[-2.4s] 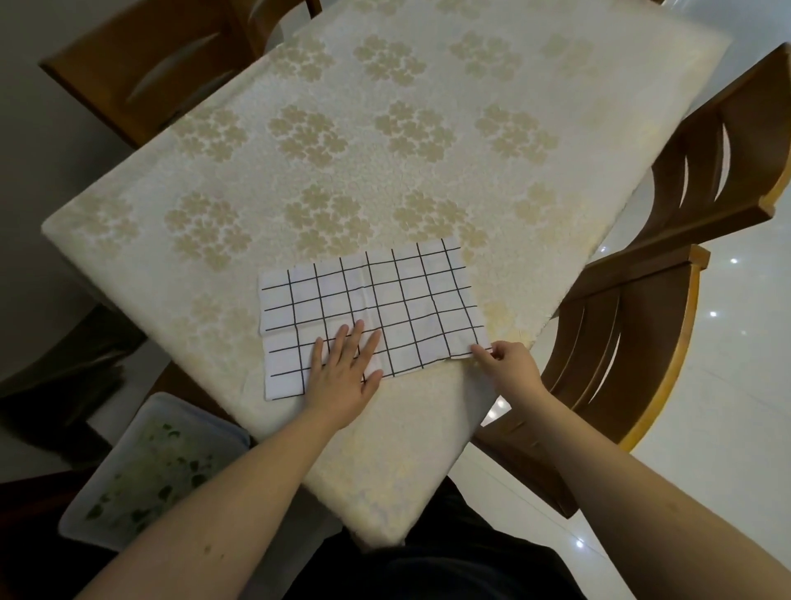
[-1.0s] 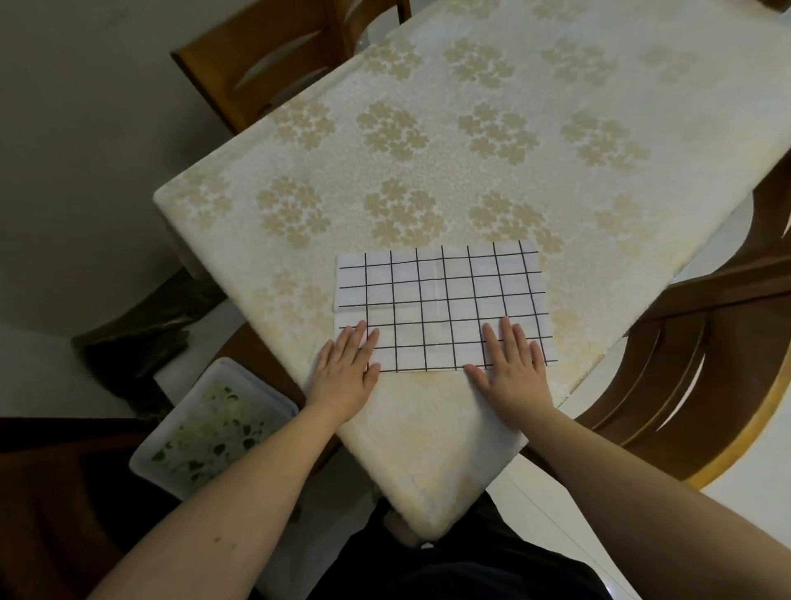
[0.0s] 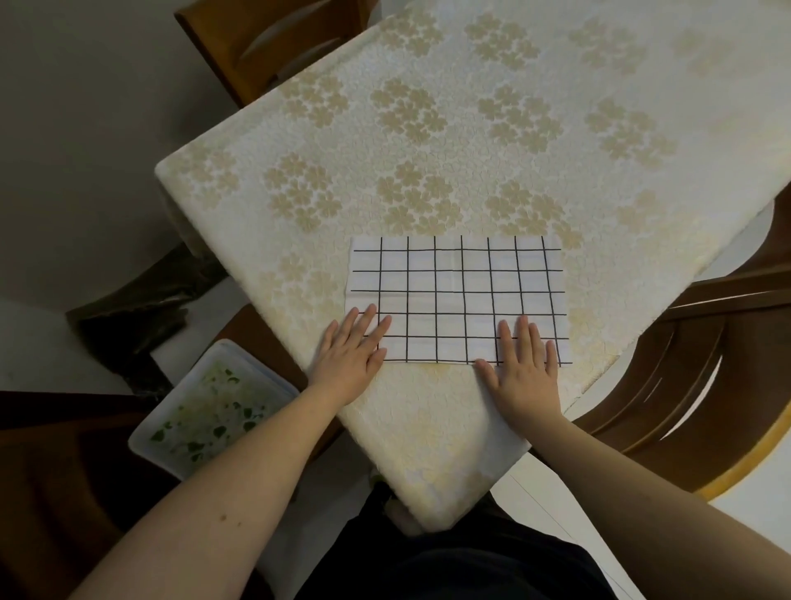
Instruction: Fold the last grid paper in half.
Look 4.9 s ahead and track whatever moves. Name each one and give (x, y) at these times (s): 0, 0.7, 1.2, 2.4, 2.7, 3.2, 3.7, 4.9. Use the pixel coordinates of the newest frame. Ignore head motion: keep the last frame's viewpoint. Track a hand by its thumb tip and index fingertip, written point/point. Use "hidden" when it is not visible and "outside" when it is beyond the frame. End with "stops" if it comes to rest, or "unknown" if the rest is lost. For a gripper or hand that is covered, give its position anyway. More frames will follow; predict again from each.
white grid paper with black lines: (457, 299) (458, 297) (458, 297) (453, 304) (428, 320) (429, 325) (469, 324) (487, 325)
left hand: (381, 345)/(383, 311) (391, 356)/(383, 313) (383, 341)/(385, 313) (345, 351)/(341, 352) (324, 366)/(317, 364) (333, 340)/(326, 353) (450, 339)/(446, 325) (467, 357)/(453, 297)
right hand: (482, 357)/(507, 321) (490, 357)/(503, 323) (523, 357)/(543, 329) (448, 328)/(457, 291) (466, 345)/(479, 311) (477, 348)/(489, 319) (479, 367)/(479, 336) (535, 337)/(541, 322)

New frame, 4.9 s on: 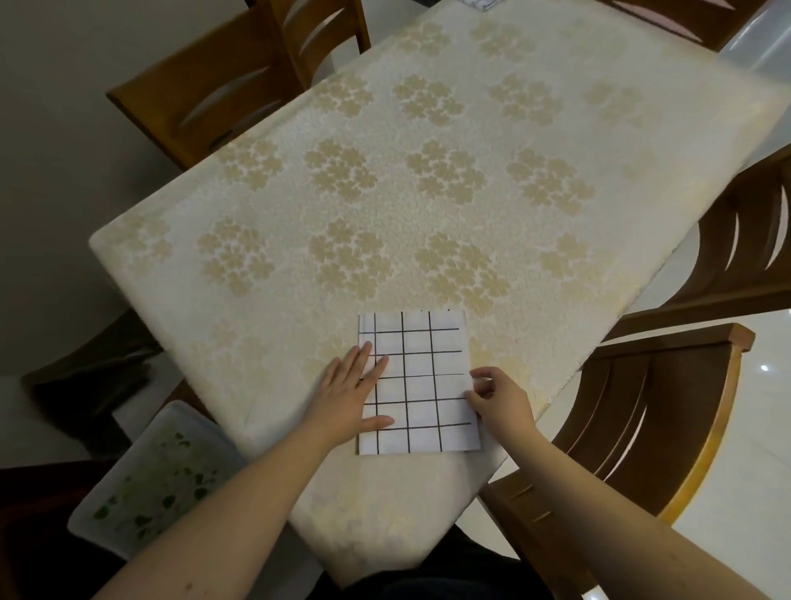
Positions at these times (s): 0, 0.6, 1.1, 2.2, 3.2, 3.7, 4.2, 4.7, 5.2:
white grid paper with black lines: (417, 381) (411, 379) (413, 380) (411, 379) (416, 413) (416, 417) (415, 417) (419, 416) (418, 396)
left hand: (395, 418)/(382, 354) (391, 423)/(381, 352) (370, 441)/(370, 353) (364, 324)/(357, 317) (357, 430)/(368, 424) (356, 437)/(368, 435) (367, 420)/(364, 404) (372, 383)/(366, 381) (363, 353)/(375, 367)
right hand: (465, 390)/(471, 374) (416, 399)/(414, 362) (439, 398)/(444, 361) (424, 417)/(451, 352) (434, 416)/(486, 364) (475, 399)/(472, 370) (425, 389)/(438, 367) (440, 395)/(440, 377) (450, 370)/(449, 379)

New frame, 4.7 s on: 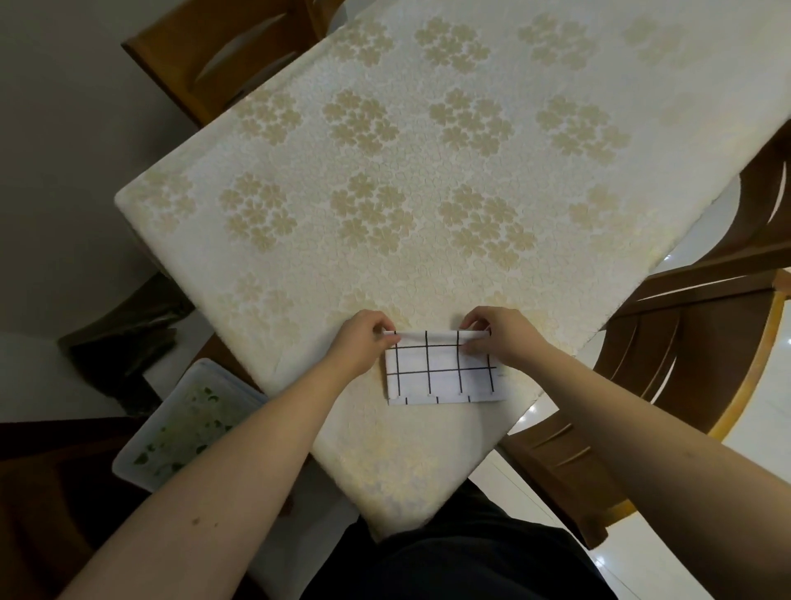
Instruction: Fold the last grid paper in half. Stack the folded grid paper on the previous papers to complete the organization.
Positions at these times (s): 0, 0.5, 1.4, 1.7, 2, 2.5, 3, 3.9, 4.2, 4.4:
white grid paper with black lines: (444, 366) (442, 346) (443, 334) (444, 336) (443, 337) (455, 363) (456, 373) (426, 353) (417, 405) (419, 470)
left hand: (397, 335)/(391, 333) (388, 304)/(399, 319) (397, 328)/(403, 324) (398, 331)/(402, 325) (395, 325)/(399, 324) (419, 333)/(416, 331) (408, 341)/(418, 338) (364, 351)/(372, 344) (353, 406)/(351, 391) (346, 448)/(351, 440)
right hand: (464, 346)/(465, 329) (475, 320)/(474, 331) (476, 332)/(475, 320) (478, 335)/(477, 320) (477, 330)/(481, 320) (413, 301)/(414, 302) (444, 330)/(459, 335) (473, 345)/(465, 343) (469, 402)/(468, 390) (484, 477)/(480, 466)

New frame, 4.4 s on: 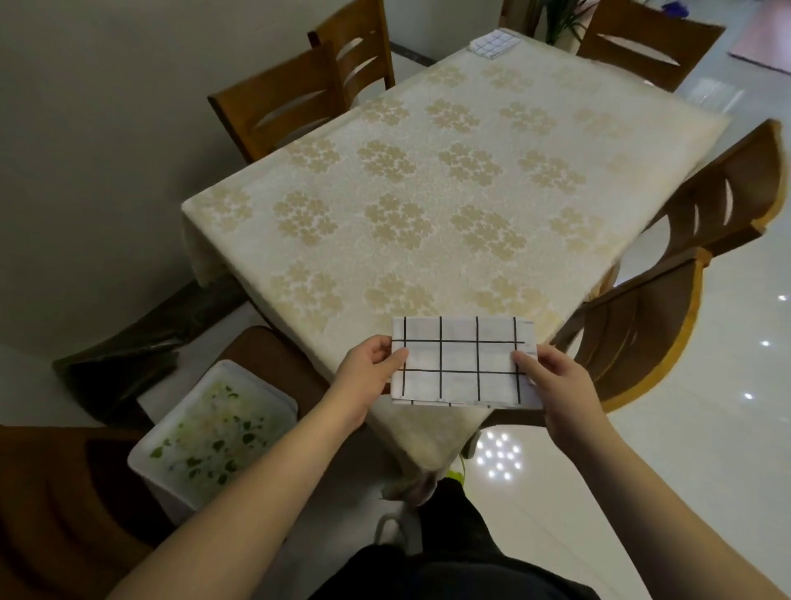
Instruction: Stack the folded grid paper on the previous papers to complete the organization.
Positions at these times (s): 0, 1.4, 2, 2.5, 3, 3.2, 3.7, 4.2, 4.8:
white grid paper with black lines: (463, 361) outside outside outside outside outside outside outside outside
left hand: (405, 352)/(407, 349) outside outside outside outside outside outside outside outside
right hand: (514, 354)/(509, 351) outside outside outside outside outside outside outside outside

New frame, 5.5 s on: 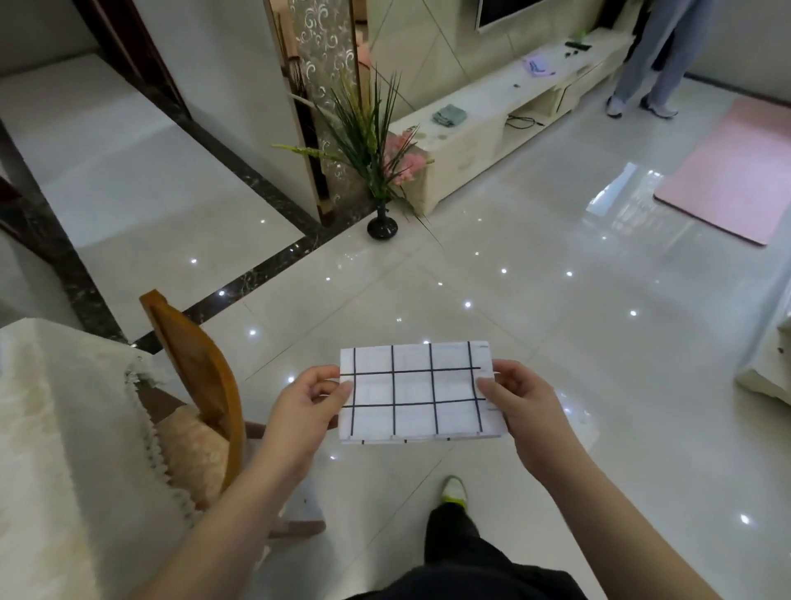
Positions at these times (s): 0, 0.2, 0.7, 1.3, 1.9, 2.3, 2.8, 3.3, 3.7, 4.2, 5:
white grid paper with black lines: (419, 391) (422, 323) (361, 257) (246, 203) (167, 176) (109, 186) outside outside outside outside outside
left hand: (350, 381)/(345, 367) (359, 323)/(359, 315) (310, 273)/(306, 267) (199, 221)/(194, 222) (132, 197)/(130, 196) (77, 212)/(73, 212) outside outside outside outside outside
right hand: (480, 381)/(477, 367) (476, 311)/(469, 297) (401, 235)/(393, 225) (276, 179)/(266, 173) (186, 154)/(176, 151) (121, 163)/(111, 163) (7, 166)/outside outside outside outside outside

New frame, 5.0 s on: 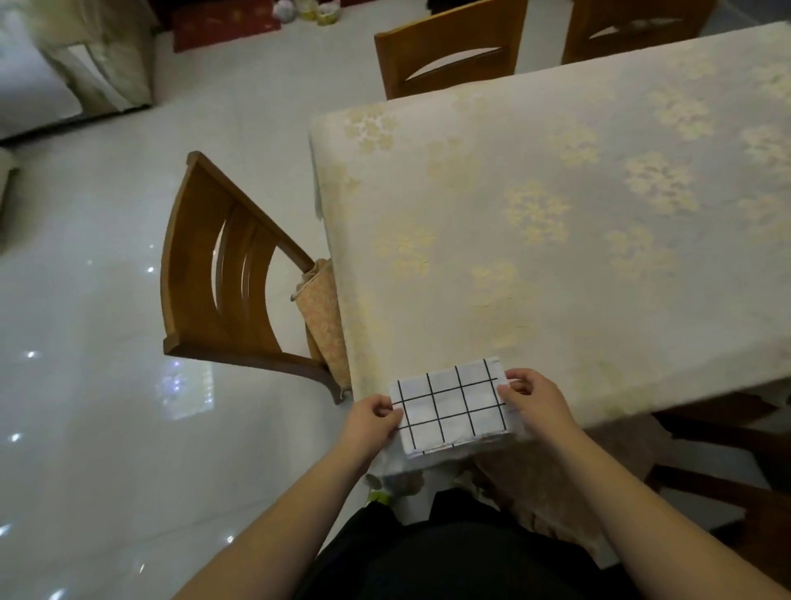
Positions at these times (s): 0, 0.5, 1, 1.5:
left hand: (400, 411)/(399, 414) (421, 405)/(399, 383) (443, 428)/(420, 387) (436, 444)/(402, 381)
right hand: (499, 387)/(503, 376) (502, 372)/(509, 359) (444, 413)/(446, 377) (459, 410)/(467, 368)

